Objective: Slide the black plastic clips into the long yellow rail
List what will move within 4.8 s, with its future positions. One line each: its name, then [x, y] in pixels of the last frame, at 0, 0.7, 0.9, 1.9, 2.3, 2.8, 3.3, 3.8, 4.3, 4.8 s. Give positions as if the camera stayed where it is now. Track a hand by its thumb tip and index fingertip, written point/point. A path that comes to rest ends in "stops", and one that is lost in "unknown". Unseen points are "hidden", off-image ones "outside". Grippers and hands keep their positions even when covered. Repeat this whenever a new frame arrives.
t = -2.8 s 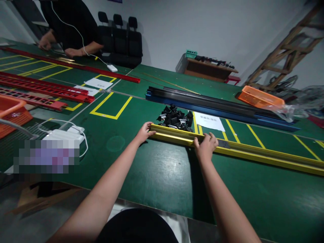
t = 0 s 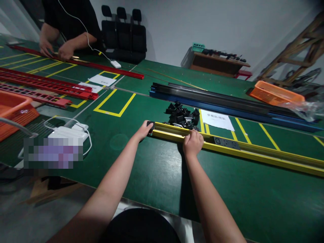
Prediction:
long yellow rail: [237, 149] [237, 149] [236, 149] [236, 150] [237, 149] [230, 148] [225, 146] [225, 146] [224, 146] [222, 146]
black plastic socket clip: [150, 127] [150, 127] [151, 127] [151, 127] [150, 127] [152, 127] [157, 128] [157, 128] [160, 128] [160, 128]
left hand: [153, 123]/[152, 124] [154, 125]/[152, 125] [155, 124]/[152, 124] [155, 123]/[153, 123] [153, 126]/[148, 122] [161, 134]/[149, 120] [161, 134]/[154, 122] [161, 134]/[155, 126] [161, 133]/[159, 128] [161, 137]/[157, 121]

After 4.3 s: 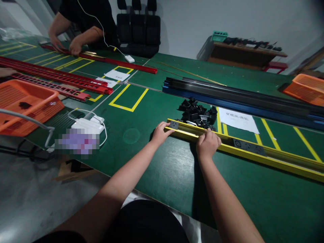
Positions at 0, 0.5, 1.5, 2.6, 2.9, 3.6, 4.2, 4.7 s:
long yellow rail: [248, 151] [245, 151] [241, 150] [248, 156] [251, 154] [260, 155] stops
black plastic socket clip: [174, 125] [173, 125] [174, 125] [237, 142] [237, 141] [230, 142] stops
black plastic socket clip: hidden hidden hidden hidden hidden [179, 116] [171, 113] [162, 117]
left hand: [174, 131]/[171, 125] [173, 134]/[170, 118] [172, 133]/[170, 118] [174, 135]/[170, 119] [173, 134]/[170, 119] [181, 122]/[179, 120] [169, 117]/[174, 113] [159, 117]/[159, 112]
right hand: [204, 136]/[204, 130] [204, 135]/[204, 131] [171, 122]/[177, 120] [219, 138]/[236, 134] [222, 137]/[235, 135] [216, 143]/[222, 137] stops

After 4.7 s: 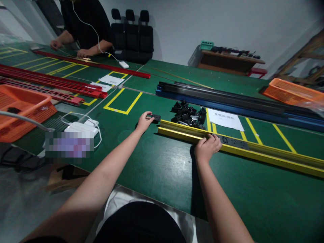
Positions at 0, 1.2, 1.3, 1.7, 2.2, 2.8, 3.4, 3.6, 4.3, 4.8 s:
long yellow rail: [240, 149] [239, 149] [237, 148] stops
black plastic socket clip: [155, 118] [156, 119] [156, 119] [155, 122] [157, 124] stops
left hand: [153, 119]/[152, 114] [158, 120]/[155, 117] [157, 119]/[155, 117] [153, 117]/[154, 117] [158, 120]/[158, 120] stops
right hand: [206, 140]/[209, 134] [205, 140]/[208, 135] [205, 140]/[208, 135] [204, 139]/[208, 135] [204, 139]/[207, 135] [199, 137]/[208, 132] stops

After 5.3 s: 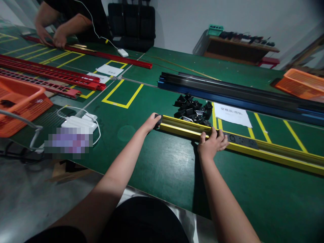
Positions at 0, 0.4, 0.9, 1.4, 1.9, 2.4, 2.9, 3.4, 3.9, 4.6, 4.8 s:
left hand: [162, 116]/[160, 117] [162, 116]/[160, 117] [166, 119]/[160, 117] [164, 120]/[160, 117] [163, 117]/[161, 118] [157, 112]/[158, 114] [160, 113]/[160, 115] [147, 105]/[158, 111] [156, 110]/[156, 112] [160, 113]/[160, 116] [159, 113]/[160, 116]

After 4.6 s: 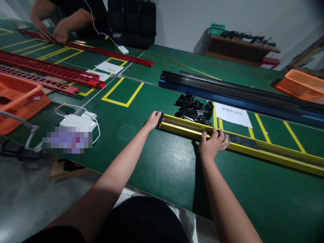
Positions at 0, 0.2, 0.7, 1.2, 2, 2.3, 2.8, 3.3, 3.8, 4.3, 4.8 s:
black plastic socket clip: [160, 119] [160, 120] [159, 120] [160, 119] [161, 119] [160, 119] [160, 118] [160, 118] [167, 119] [164, 120] [164, 119]
left hand: [161, 112]/[161, 115] [160, 112]/[161, 115] [162, 113]/[161, 116] [164, 114]/[161, 116] [163, 114]/[161, 116] [163, 115]/[161, 117] [165, 117]/[161, 117] [165, 113]/[162, 113] [163, 109]/[164, 103] [169, 130]/[165, 111] [168, 130]/[166, 114]
right hand: [205, 133]/[214, 128] [205, 133]/[214, 128] [205, 134]/[214, 128] [205, 133]/[214, 128] [205, 134]/[214, 128] [205, 134]/[214, 129] [176, 118]/[177, 119] [176, 118]/[177, 120] [177, 116]/[178, 121] [167, 119]/[173, 119] [161, 118]/[168, 116]

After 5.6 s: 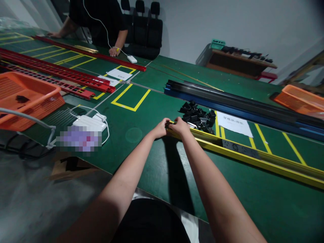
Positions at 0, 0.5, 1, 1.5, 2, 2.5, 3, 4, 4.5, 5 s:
long yellow rail: [245, 154] [253, 157] [259, 158] [259, 159] [259, 159] [258, 160] stops
black plastic socket clip: [172, 125] [224, 142] [223, 143] stops
black plastic socket clip: hidden hidden [204, 126] [193, 123] [181, 119] [162, 122] [165, 127] [164, 127] [172, 128] [174, 128]
left hand: [172, 136]/[172, 121] [173, 136]/[171, 122] [173, 136]/[171, 122] [171, 129]/[171, 118] [181, 121]/[178, 114] [163, 117]/[164, 117] [167, 122]/[166, 124] [162, 116]/[163, 114] [172, 137]/[173, 119] [170, 136]/[172, 123]
right hand: [171, 126]/[176, 122] [207, 137]/[219, 133] [205, 126]/[205, 125] [194, 126]/[192, 121] [184, 127]/[182, 122] [190, 127]/[187, 124] [184, 128]/[185, 127] [182, 128]/[184, 130] [181, 128]/[185, 131] [167, 126]/[173, 125]

